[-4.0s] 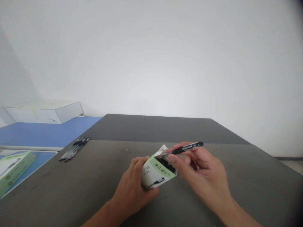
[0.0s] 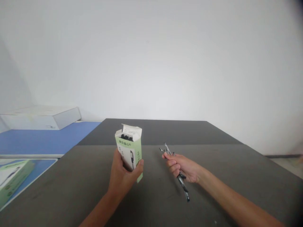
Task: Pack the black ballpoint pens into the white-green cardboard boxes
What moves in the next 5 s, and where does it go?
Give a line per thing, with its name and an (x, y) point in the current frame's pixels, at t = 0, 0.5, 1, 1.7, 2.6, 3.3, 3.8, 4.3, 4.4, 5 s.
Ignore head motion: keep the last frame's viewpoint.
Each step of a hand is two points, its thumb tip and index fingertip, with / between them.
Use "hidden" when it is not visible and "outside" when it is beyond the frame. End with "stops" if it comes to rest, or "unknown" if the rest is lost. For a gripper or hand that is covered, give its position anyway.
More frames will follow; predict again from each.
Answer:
white-green cardboard pen box: (130, 151) (145, 164) (151, 165) (154, 170) (148, 195) (173, 204) stops
bunch of black ballpoint pens: (176, 171) (199, 179) (198, 179) (190, 171) (201, 163) (194, 195) (184, 210) (174, 211) (173, 200) (158, 165)
left hand: (141, 160)/(129, 153) (157, 176)/(142, 157) (155, 169)/(148, 162) (162, 176)/(156, 166) (159, 195)/(155, 188) (168, 172)/(188, 160) (162, 191)/(177, 173) (160, 186)/(161, 185) (159, 185)/(160, 183) (166, 172)/(157, 181)
right hand: (162, 153)/(164, 159) (182, 163)/(184, 169) (186, 159)/(183, 167) (180, 150)/(178, 159) (189, 146)/(192, 155) (187, 180)/(188, 186) (175, 216)/(177, 201) (170, 206)/(177, 196) (175, 207)/(180, 198) (218, 139)/(195, 135)

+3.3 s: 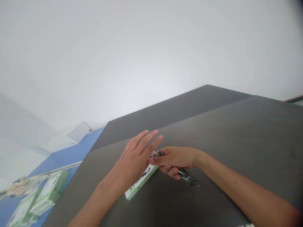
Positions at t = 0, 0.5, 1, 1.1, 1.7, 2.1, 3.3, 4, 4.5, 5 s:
white-green cardboard pen box: (141, 181) (141, 181) (141, 181) (141, 181) (141, 181) (141, 181) (141, 181) (145, 173) (149, 153) (154, 157)
bunch of black ballpoint pens: (175, 169) (174, 181) (174, 181) (172, 173) (150, 150) (155, 151) (169, 144) (179, 134) (206, 114) (150, 130)
left hand: (147, 156)/(161, 141) (149, 171)/(162, 153) (149, 167)/(152, 166) (149, 167)/(151, 165) (149, 155)/(142, 165) (157, 157)/(150, 167) (178, 175)/(176, 161) (154, 180)/(149, 160) (160, 159)/(142, 145) (166, 162)/(150, 149)
right hand: (148, 162)/(161, 165) (151, 189)/(154, 178) (147, 183)/(155, 174) (149, 184)/(156, 175) (179, 112)/(160, 116) (170, 125)/(150, 134) (159, 137)/(169, 162) (175, 113)/(181, 127) (192, 92)/(207, 119) (137, 117)/(147, 144)

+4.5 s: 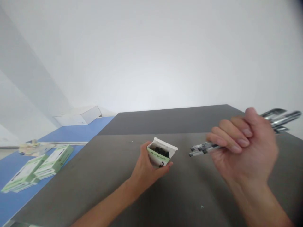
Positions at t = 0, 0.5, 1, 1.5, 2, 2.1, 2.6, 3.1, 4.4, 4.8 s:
white-green cardboard pen box: (160, 154) (164, 160) (163, 159) (161, 159) (164, 161) (163, 160) (159, 163) (157, 162) (163, 163) (161, 164)
bunch of black ballpoint pens: (246, 134) (180, 132) (175, 127) (171, 127) (170, 130) (173, 128) (161, 138) (163, 141) (162, 145) (156, 151)
left hand: (168, 164)/(153, 145) (173, 169)/(159, 151) (171, 168)/(159, 151) (168, 166)/(157, 151) (166, 166)/(159, 158) (166, 166)/(159, 158) (167, 168)/(160, 160) (168, 166)/(162, 150) (175, 172)/(168, 157) (176, 173)/(168, 163)
right hand: (237, 107)/(242, 139) (169, 116)/(170, 145) (166, 111)/(167, 135) (160, 114)/(163, 138) (159, 117)/(167, 135) (161, 117)/(171, 134) (150, 134)/(156, 147) (148, 149)/(157, 129) (156, 140)/(162, 148) (147, 145)/(160, 152)

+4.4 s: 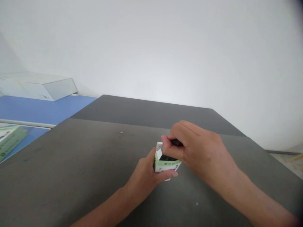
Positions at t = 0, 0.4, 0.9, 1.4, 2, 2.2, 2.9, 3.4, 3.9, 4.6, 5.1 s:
white-green cardboard pen box: (167, 163) (164, 164) (170, 164) (167, 165) (167, 165) (168, 165) (171, 167) (170, 169) (168, 168) (174, 169) (170, 169)
bunch of black ballpoint pens: (174, 144) (166, 151) (170, 150) (168, 149) (171, 153) (167, 151) (170, 151) (168, 154) hidden hidden hidden
left hand: (174, 173)/(166, 155) (175, 173)/(166, 161) (177, 175)/(170, 156) (175, 173)/(169, 155) (177, 174)/(170, 154) (177, 175)/(169, 154) (179, 180)/(168, 161) (178, 183)/(168, 161) (179, 185)/(169, 164) (178, 184)/(170, 164) (180, 187)/(170, 167)
right hand: (167, 139)/(173, 148) (157, 144)/(169, 152) (169, 152)/(167, 142) (168, 154)/(164, 142) (168, 149)/(166, 150) (168, 151)/(163, 143) (170, 151)/(168, 146) (169, 157)/(168, 153) (173, 160)/(167, 158) (181, 191)/(171, 153) (182, 183)/(170, 168)

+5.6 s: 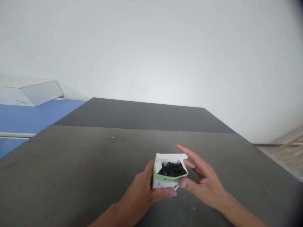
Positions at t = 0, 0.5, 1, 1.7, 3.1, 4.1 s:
white-green cardboard pen box: (169, 173) (170, 175) (173, 177) (171, 183) (171, 186) (174, 186)
left hand: (174, 192)/(164, 167) (169, 189)/(165, 169) (176, 196)/(173, 175) (174, 190)/(172, 172) (175, 192)/(161, 163) (175, 191)/(165, 169)
right hand: (177, 183)/(177, 145) (177, 187)/(188, 166) (181, 195)/(179, 177) (176, 175)/(168, 163) (179, 168)/(172, 166) (184, 155)/(173, 156)

